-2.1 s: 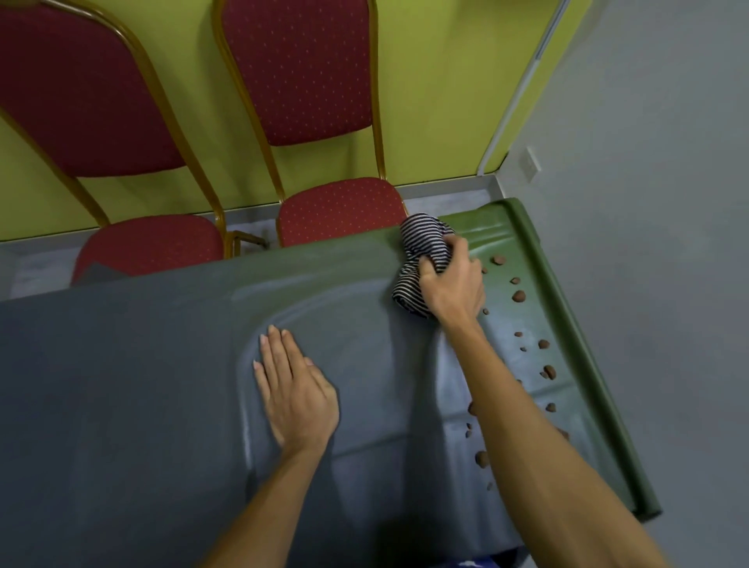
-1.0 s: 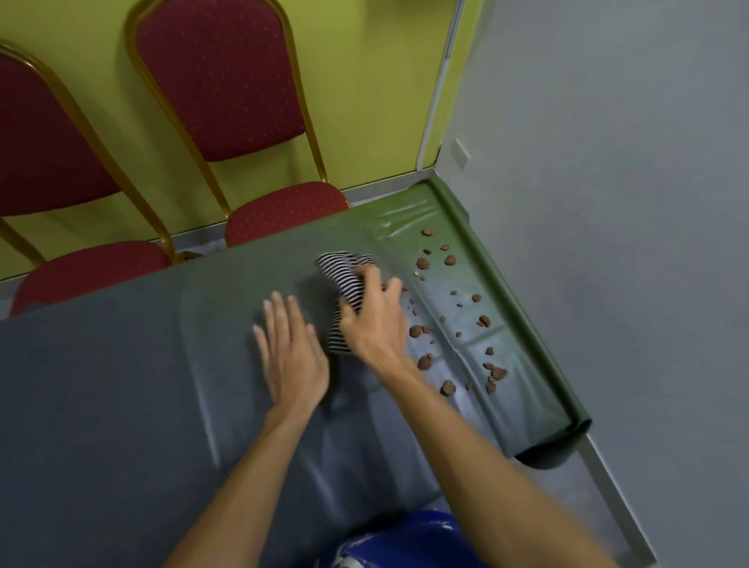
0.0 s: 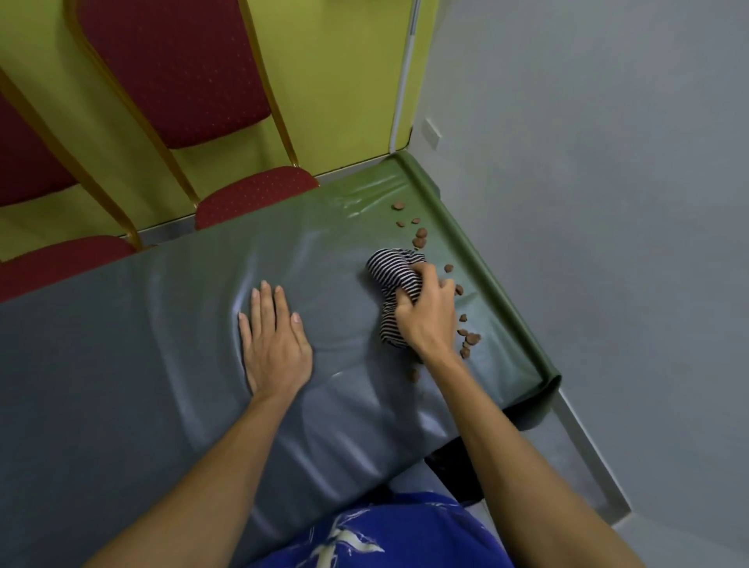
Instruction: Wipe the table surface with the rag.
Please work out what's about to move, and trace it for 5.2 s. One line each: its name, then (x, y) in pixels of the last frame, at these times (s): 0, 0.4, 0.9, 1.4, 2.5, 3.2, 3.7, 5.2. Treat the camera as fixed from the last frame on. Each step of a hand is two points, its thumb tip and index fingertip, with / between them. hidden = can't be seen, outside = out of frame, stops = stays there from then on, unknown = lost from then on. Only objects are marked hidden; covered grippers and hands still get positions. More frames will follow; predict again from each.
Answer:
black and white striped rag: (397, 292) (346, 361) (345, 325) (375, 257) (393, 216) (391, 235) (406, 253) (412, 315)
brown debris pieces: (451, 305) (438, 290) (438, 290) (438, 290) (441, 319) (440, 311) (447, 328) (430, 374)
left hand: (291, 317)/(271, 293) (292, 319)/(273, 293) (310, 304)/(289, 272) (317, 284)/(294, 262) (316, 282)/(291, 260) (316, 282)/(291, 260) (316, 285)/(293, 262) (358, 334)/(343, 302)
right hand: (400, 290)/(414, 267) (349, 369)/(353, 334) (348, 329)/(355, 292) (379, 246)/(361, 249) (422, 224)/(381, 197) (418, 243)/(383, 216) (431, 257)/(395, 228) (434, 333)/(399, 303)

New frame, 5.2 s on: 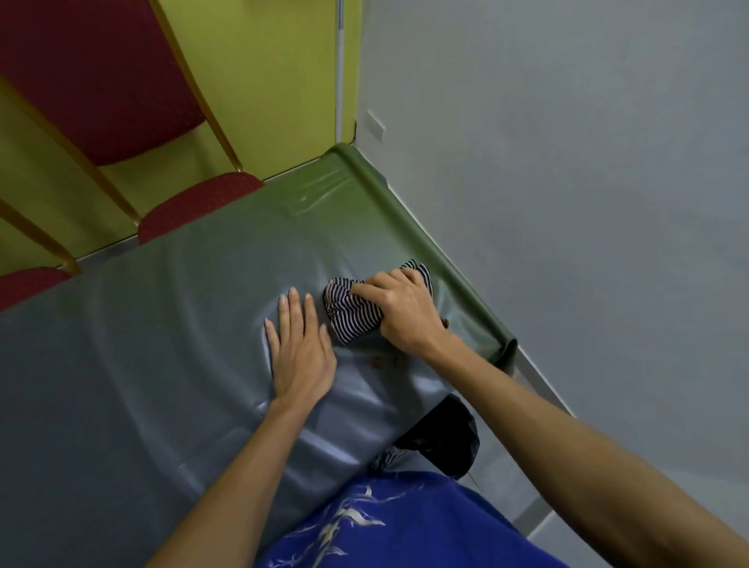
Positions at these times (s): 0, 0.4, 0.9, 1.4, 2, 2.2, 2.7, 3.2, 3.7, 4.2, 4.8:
black and white striped rag: (369, 302) (380, 311) (396, 290) (423, 310) (420, 296) (356, 303) (352, 331) (326, 373) (381, 350) (327, 370) (328, 380)
brown debris pieces: (396, 357) (403, 364) (423, 348) (419, 350) (419, 349) (414, 365) (403, 371) (430, 358) (451, 355) (430, 350) (430, 350)
left hand: (320, 329)/(301, 299) (318, 330)/(297, 301) (326, 325)/(303, 293) (366, 315)/(360, 279) (353, 333)/(340, 299) (328, 370)/(306, 342) (299, 399)/(277, 367) (281, 418)/(262, 381) (281, 418)/(263, 382) (279, 422)/(261, 385) (280, 425)/(261, 384)
right hand: (392, 316)/(355, 292) (406, 326)/(369, 306) (430, 301)/(391, 273) (447, 323)/(418, 282) (449, 314)/(420, 268) (381, 315)/(347, 281) (375, 337)/(331, 310) (326, 390)/(340, 360) (380, 365)/(399, 337) (299, 403)/(343, 358) (309, 438)/(339, 383)

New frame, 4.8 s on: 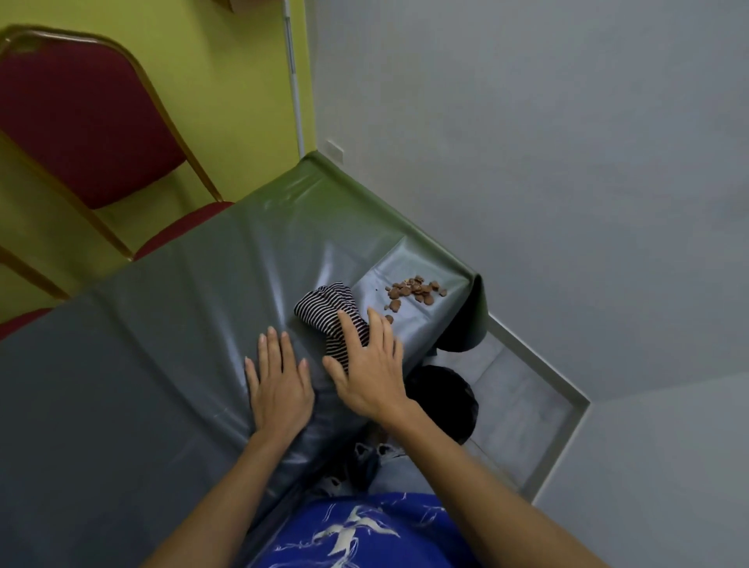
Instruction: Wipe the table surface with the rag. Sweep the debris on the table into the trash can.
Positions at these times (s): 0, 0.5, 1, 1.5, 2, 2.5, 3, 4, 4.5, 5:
trash can with black liner: (440, 405) (440, 405) (440, 405) (440, 405) (437, 405) (476, 415) (527, 412) (529, 400) (510, 386) (501, 378)
left hand: (301, 363)/(280, 339) (412, 392)/(417, 369) (478, 440)/(477, 422) (435, 425)/(435, 416) (411, 409)/(406, 394) (426, 416)/(436, 399) (461, 419)/(461, 396) (454, 413)/(477, 378) (440, 403)/(447, 370) (430, 396)/(433, 365)
right hand: (329, 354)/(345, 309) (429, 382)/(440, 351) (508, 446)/(508, 423) (486, 432)/(490, 419) (460, 426)/(471, 411) (507, 452)/(508, 421) (581, 475)/(576, 425) (600, 425)/(574, 381) (571, 409)/(555, 381) (560, 399)/(548, 359)

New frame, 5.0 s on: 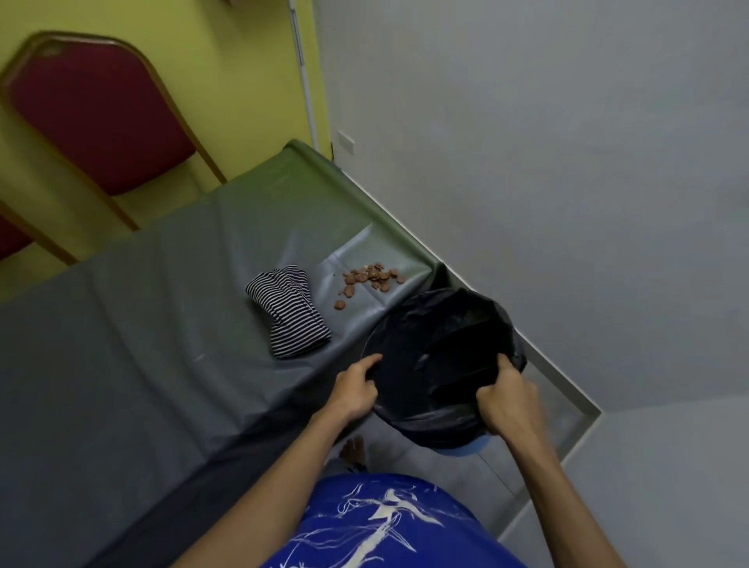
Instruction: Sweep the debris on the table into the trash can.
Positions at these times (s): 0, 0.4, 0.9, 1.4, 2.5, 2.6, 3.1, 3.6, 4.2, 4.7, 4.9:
black and white striped rag: (289, 310) (289, 310) (295, 307) (304, 258) (345, 271) (346, 272) (416, 340) (371, 249) (390, 282) (405, 347) (365, 275)
brown debris pieces: (369, 280) (369, 280) (369, 280) (369, 280) (383, 279) (382, 279) (432, 366) (434, 383) stops
left hand: (369, 382)/(380, 353) (357, 339)/(355, 320) (318, 289)/(261, 269) (309, 270)/(288, 221) (350, 284)/(348, 242) (353, 283)/(348, 241) (411, 347)/(424, 304) (373, 258)/(375, 225) (383, 288)/(392, 252) (390, 355)/(409, 315) (356, 292)/(368, 250)
right hand: (495, 394)/(494, 353) (495, 392)/(496, 349) (494, 392)/(497, 352) (496, 393)/(502, 350) (497, 383)/(503, 340) (498, 384)/(504, 339) (502, 387)/(508, 341) (502, 389)/(509, 342) (504, 383)/(509, 339) (505, 378)/(508, 336) (500, 380)/(503, 340)

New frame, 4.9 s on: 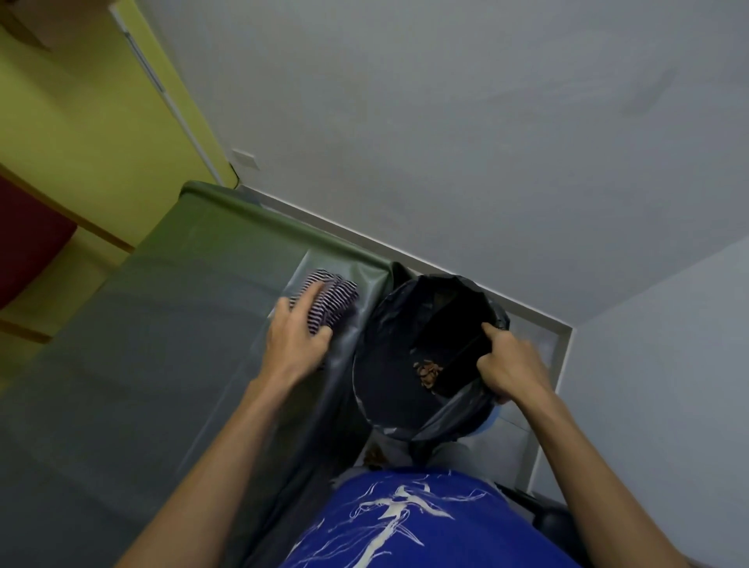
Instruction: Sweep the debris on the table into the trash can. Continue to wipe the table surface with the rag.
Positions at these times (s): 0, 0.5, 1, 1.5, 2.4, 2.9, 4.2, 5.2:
black and white striped rag: (324, 305) (400, 364) (358, 328) (300, 328) (298, 338) stops
trash can with black liner: (429, 357) (435, 363) (432, 368) (430, 370) (482, 390) (479, 399) (426, 376) (422, 381)
left hand: (322, 328)/(318, 281) (385, 384)/(392, 333) (358, 356)/(359, 306) (306, 344)/(282, 301) (407, 395)/(404, 363) (409, 417)/(411, 377) (398, 400)/(389, 373) (378, 407)/(366, 358)
right hand: (495, 361)/(481, 318) (494, 365)/(481, 323) (494, 371)/(482, 328) (492, 378)/(483, 331) (563, 429)/(542, 378) (540, 429)/(529, 390) (460, 389)/(455, 368) (413, 363)/(397, 351)

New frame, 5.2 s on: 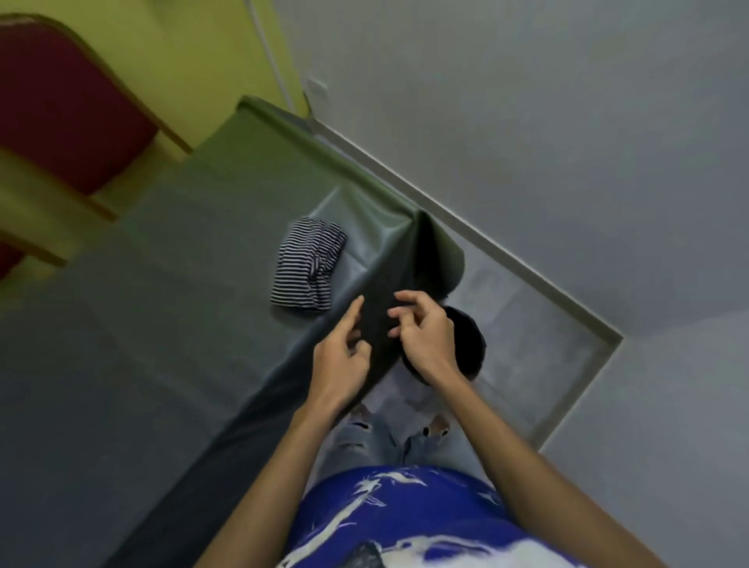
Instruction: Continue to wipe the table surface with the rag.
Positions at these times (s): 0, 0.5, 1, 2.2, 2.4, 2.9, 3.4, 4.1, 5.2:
black and white striped rag: (307, 263) (307, 263) (307, 263) (356, 211) (317, 226) (335, 209) (220, 278) (188, 281) (256, 127)
left hand: (361, 344)/(362, 295) (262, 328)/(238, 298) (244, 343)/(217, 328) (205, 368)/(183, 356) (212, 353)/(186, 344) (220, 344)/(193, 339) (202, 342)/(178, 342) (188, 326)/(165, 325) (185, 322)/(163, 325)
right hand: (407, 312)/(395, 298) (313, 266)/(330, 283) (263, 264)/(309, 264) (368, 228)/(342, 190) (324, 253)/(298, 211) (349, 214)/(321, 179) (241, 279)/(205, 270) (209, 281)/(173, 275) (263, 141)/(241, 113)

